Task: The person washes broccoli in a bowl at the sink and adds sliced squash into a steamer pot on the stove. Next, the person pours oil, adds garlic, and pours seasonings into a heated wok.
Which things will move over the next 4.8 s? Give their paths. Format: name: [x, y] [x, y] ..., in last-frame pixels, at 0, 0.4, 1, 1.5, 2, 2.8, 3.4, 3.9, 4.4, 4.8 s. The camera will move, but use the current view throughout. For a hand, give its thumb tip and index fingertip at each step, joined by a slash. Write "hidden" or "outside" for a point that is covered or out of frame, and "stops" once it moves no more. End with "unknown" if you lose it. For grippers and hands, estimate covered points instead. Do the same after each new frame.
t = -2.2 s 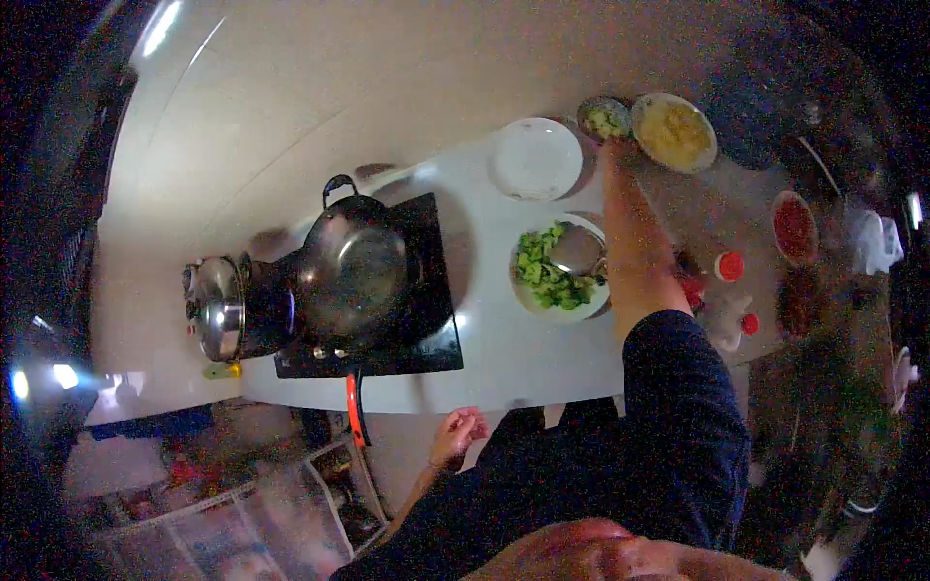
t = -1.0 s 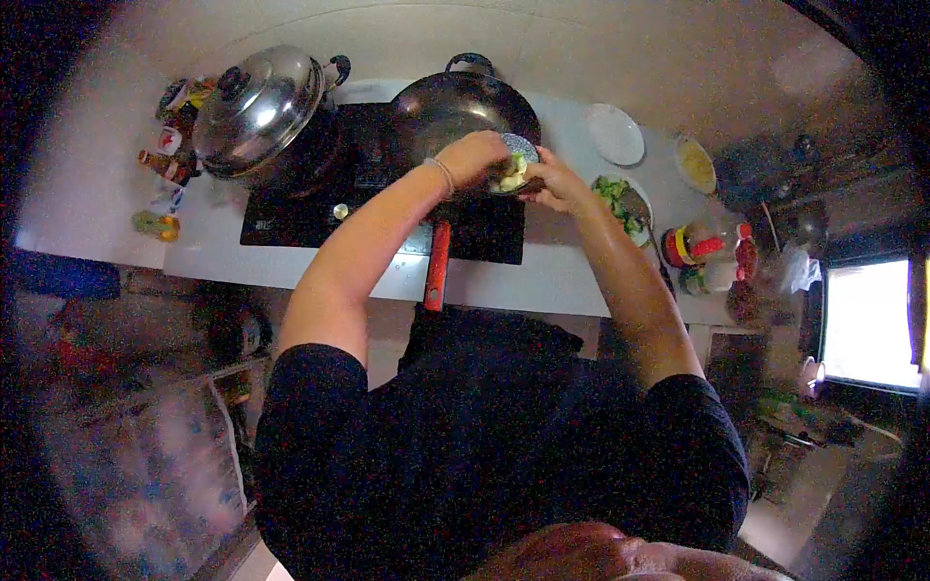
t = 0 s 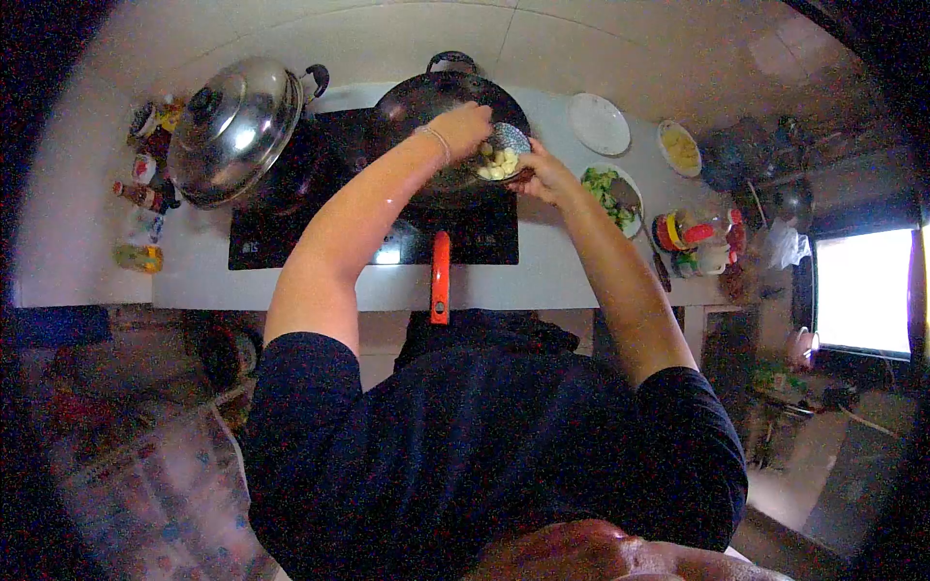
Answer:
small blue patterned bowl: [500, 153] [505, 158] [659, 149] [660, 170] [672, 166] stops
handful of sliced garlic: [477, 137] [449, 159] stops
white plastic seasoning bag: [144, 228] [144, 228] [144, 228] [144, 228] [144, 228] [144, 228] [156, 203] [233, 256] [496, 157] [501, 147]
left hand: [473, 142]/[479, 136] [452, 145]/[458, 137] [438, 217]/[434, 212] [412, 406]/[403, 404] [305, 417]/[299, 414] [195, 396]/[194, 396] [178, 349]/[176, 343] [221, 267]/[234, 254] [315, 291]/[320, 280] [292, 297]/[296, 290]
right hand: [514, 162]/[514, 141] [521, 168]/[526, 146] [649, 170]/[654, 165] [651, 166]/[650, 166] [603, 146]/[599, 134] [168, 233]/[173, 222] [161, 201]/[163, 193] [227, 259]/[240, 247] [507, 145]/[529, 153] [500, 127]/[520, 133]

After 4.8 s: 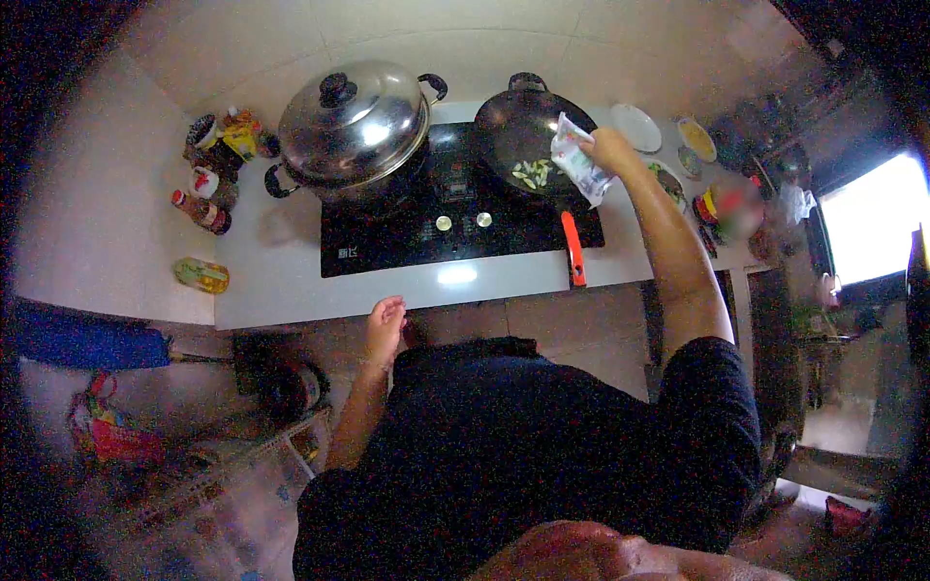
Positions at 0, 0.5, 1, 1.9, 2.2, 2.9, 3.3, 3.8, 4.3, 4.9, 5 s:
white plastic seasoning bag: [581, 158] [590, 150] [579, 152] [585, 145] [461, 211] [227, 204] stops
black wok with red handle: [532, 144] [532, 144] [532, 144] [532, 144] [532, 144] [532, 144] [538, 140] [548, 125] [537, 126] stops
left hand: [402, 304]/[402, 299] [417, 298]/[417, 292] [416, 287]/[416, 281] [405, 283]/[404, 276] [391, 262]/[387, 244] [255, 235]/[254, 231] [370, 303]/[372, 300] [377, 347]/[377, 344] [423, 318]/[423, 313] [518, 289]/[515, 288] [536, 291]/[531, 290]
right hand: [582, 141]/[594, 146] [592, 141]/[603, 145] [583, 142]/[591, 143] [587, 148]/[589, 142] [460, 218]/[456, 212] [381, 287]/[389, 267] [554, 239]/[558, 240] [550, 222]/[555, 225] [557, 226]/[562, 225] [598, 232]/[595, 227] [636, 239]/[637, 234]

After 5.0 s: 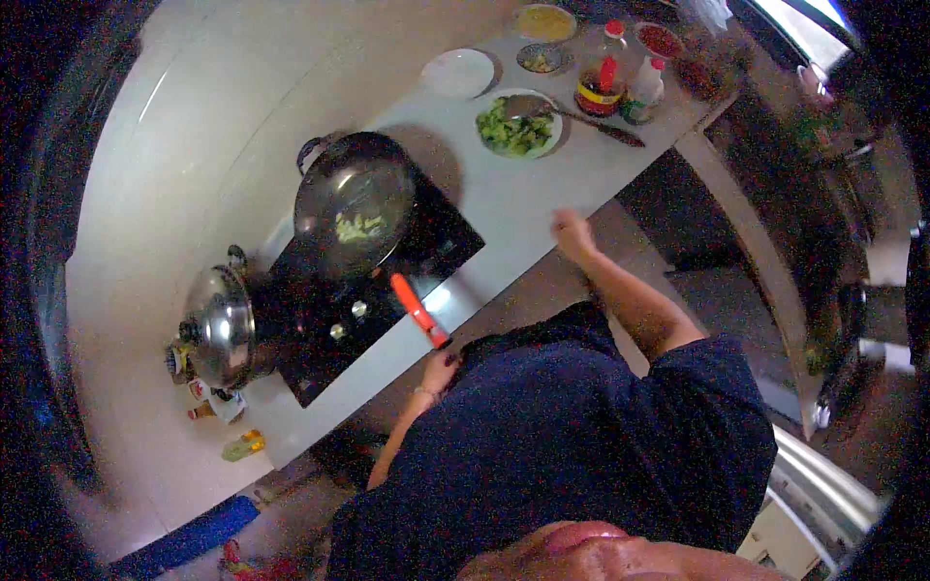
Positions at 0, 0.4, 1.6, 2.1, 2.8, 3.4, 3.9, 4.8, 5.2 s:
white plate of broccoli: [519, 126] [519, 126] [516, 152] [504, 180] [507, 145] stops
white jug with green label: [642, 92] [642, 92] [642, 92] [642, 92] [642, 92] [642, 92] [540, 165] [439, 191] [399, 188]
left hand: [459, 359]/[457, 356] [557, 239]/[555, 239] [515, 181]/[510, 177] [517, 220]/[502, 211] [519, 179]/[522, 183] [604, 204]/[581, 191] [571, 215]/[501, 175] [360, 306]/[350, 310] [375, 348]/[372, 350]
right hand: [544, 228]/[545, 218] [614, 147]/[616, 130] [628, 159]/[625, 148] [641, 144]/[635, 132] [620, 144]/[615, 130] [674, 100]/[674, 103] [572, 192]/[560, 117] [415, 221]/[416, 185] [374, 222]/[376, 181]

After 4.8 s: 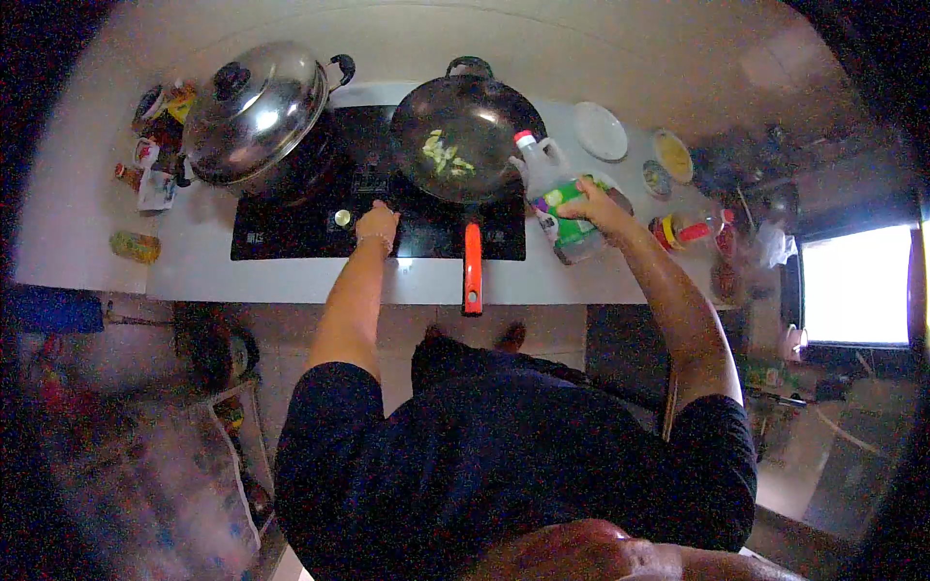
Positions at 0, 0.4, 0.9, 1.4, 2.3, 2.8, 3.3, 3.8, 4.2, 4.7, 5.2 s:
white jug with green label: [559, 200] [550, 174] [558, 182] [692, 269] [720, 273] stops
soy sauce bottle with red handle: [687, 229] [687, 229] [687, 229] [687, 229] [693, 226] [656, 245] [582, 212] [556, 187] [558, 177] [610, 243] [696, 270]
red soy sauce bottle cap: [728, 216] [728, 216] [728, 216] [728, 216] [729, 207] [663, 231] [525, 169] [419, 172] [415, 229] [583, 190] [720, 250]
left hand: [395, 216]/[380, 211] [385, 264]/[375, 262] [441, 343]/[433, 334] [553, 327]/[545, 320] [623, 313]/[620, 304] [642, 229]/[654, 210] [529, 170]/[517, 176] [430, 168]/[417, 174] [431, 223]/[421, 223] [585, 195]/[575, 190] [705, 244]/[717, 239]
right hand: [561, 212]/[565, 186] [547, 186]/[555, 157] [564, 198]/[568, 169] [681, 287]/[695, 261] [695, 222]/[695, 218] [660, 244]/[658, 238] [562, 205]/[572, 200] [514, 179]/[537, 170] [531, 151]/[549, 155] [608, 234]/[606, 232] [701, 258]/[696, 260]

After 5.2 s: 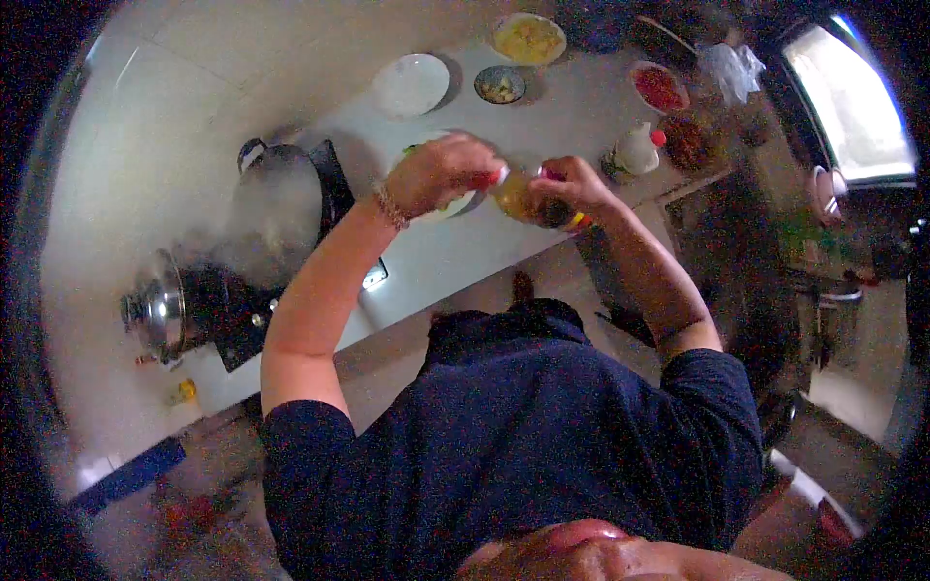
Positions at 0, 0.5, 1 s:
soy sauce bottle with red handle: [539, 199] [560, 107] [563, 108]
red soy sauce bottle cap: [488, 177] [577, 70] [587, 68]
left hand: [478, 179]/[488, 158] [426, 218]/[430, 220] [424, 228]/[410, 217]
right hand: [528, 182]/[532, 184] [571, 113]/[571, 105] [566, 209]/[565, 190]

